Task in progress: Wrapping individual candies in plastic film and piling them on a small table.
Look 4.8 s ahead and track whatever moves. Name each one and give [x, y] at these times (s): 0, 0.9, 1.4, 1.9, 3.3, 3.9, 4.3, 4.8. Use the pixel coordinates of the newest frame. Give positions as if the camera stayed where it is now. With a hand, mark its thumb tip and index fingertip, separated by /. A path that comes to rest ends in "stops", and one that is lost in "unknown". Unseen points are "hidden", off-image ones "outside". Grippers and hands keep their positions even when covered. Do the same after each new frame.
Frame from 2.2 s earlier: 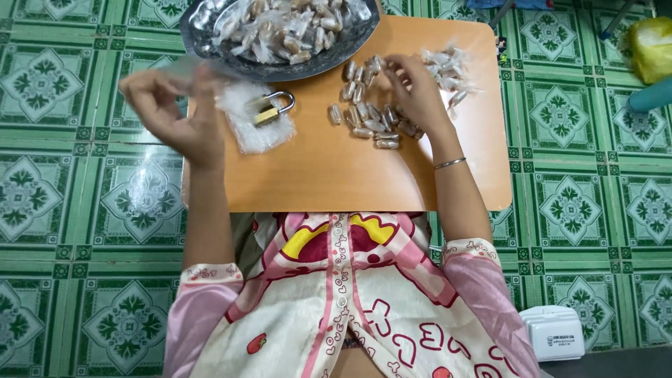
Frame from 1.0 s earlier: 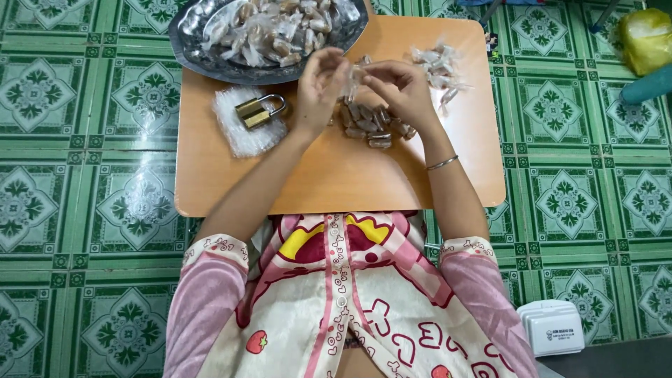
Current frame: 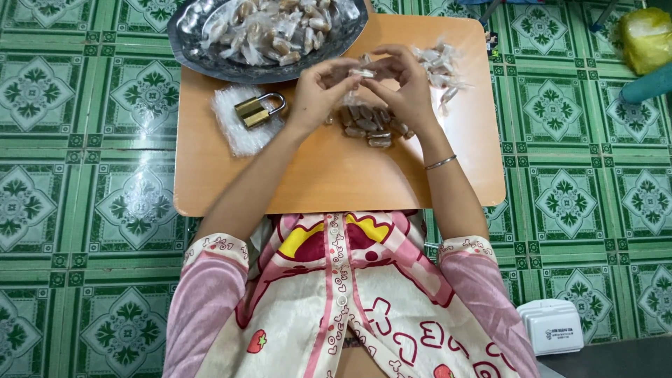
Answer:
clear plastic film wrapper: [360, 73] [364, 76] [361, 76] [355, 80] [345, 71] [344, 70] [346, 70] [339, 74]
small brown candy: [362, 72] [365, 74] [362, 75] [356, 79] [346, 71] [347, 70] [349, 70] [343, 74]
left hand: [357, 82]/[360, 62] [350, 87]/[356, 75] [348, 85]/[353, 75] [357, 89]/[355, 76] [340, 80]/[343, 66] [346, 79]/[349, 63] [345, 78]/[350, 62] [341, 86]/[346, 66]
right hand: [363, 83]/[374, 53] [371, 81]/[372, 65] [368, 87]/[368, 70] [365, 83]/[363, 74] [357, 81]/[358, 71] [356, 85]/[359, 65] [358, 83]/[358, 66] [358, 83]/[356, 70]

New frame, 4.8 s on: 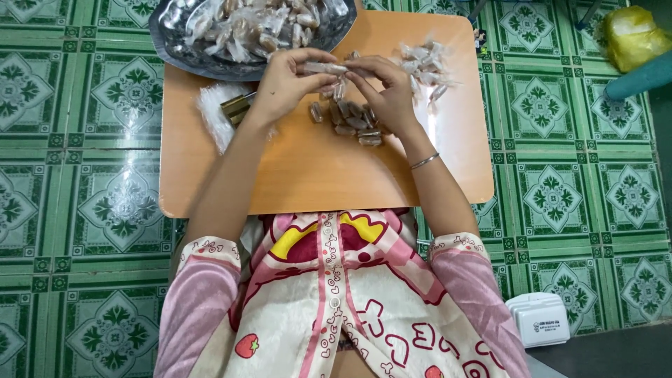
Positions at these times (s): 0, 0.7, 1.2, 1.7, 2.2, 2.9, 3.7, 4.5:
clear plastic film wrapper: [329, 68] [329, 70] [331, 67] [336, 75] [356, 70] [353, 60] [373, 87] [358, 61]
small brown candy: [333, 68] [332, 69] [333, 67] [336, 75] [356, 70] [351, 61] [373, 87] [355, 64]
left hand: [331, 80]/[336, 60] [331, 79]/[337, 64] [325, 71]/[330, 60] [329, 66]/[333, 71] [335, 75]/[338, 68] [330, 75]/[334, 62] [359, 101]/[371, 101] [345, 80]/[344, 74]
right hand: [348, 78]/[346, 64] [346, 83]/[345, 70] [339, 101]/[340, 64] [349, 83]/[345, 69] [349, 79]/[352, 58] [369, 60]/[363, 48] [387, 73]/[383, 74] [371, 60]/[360, 52]

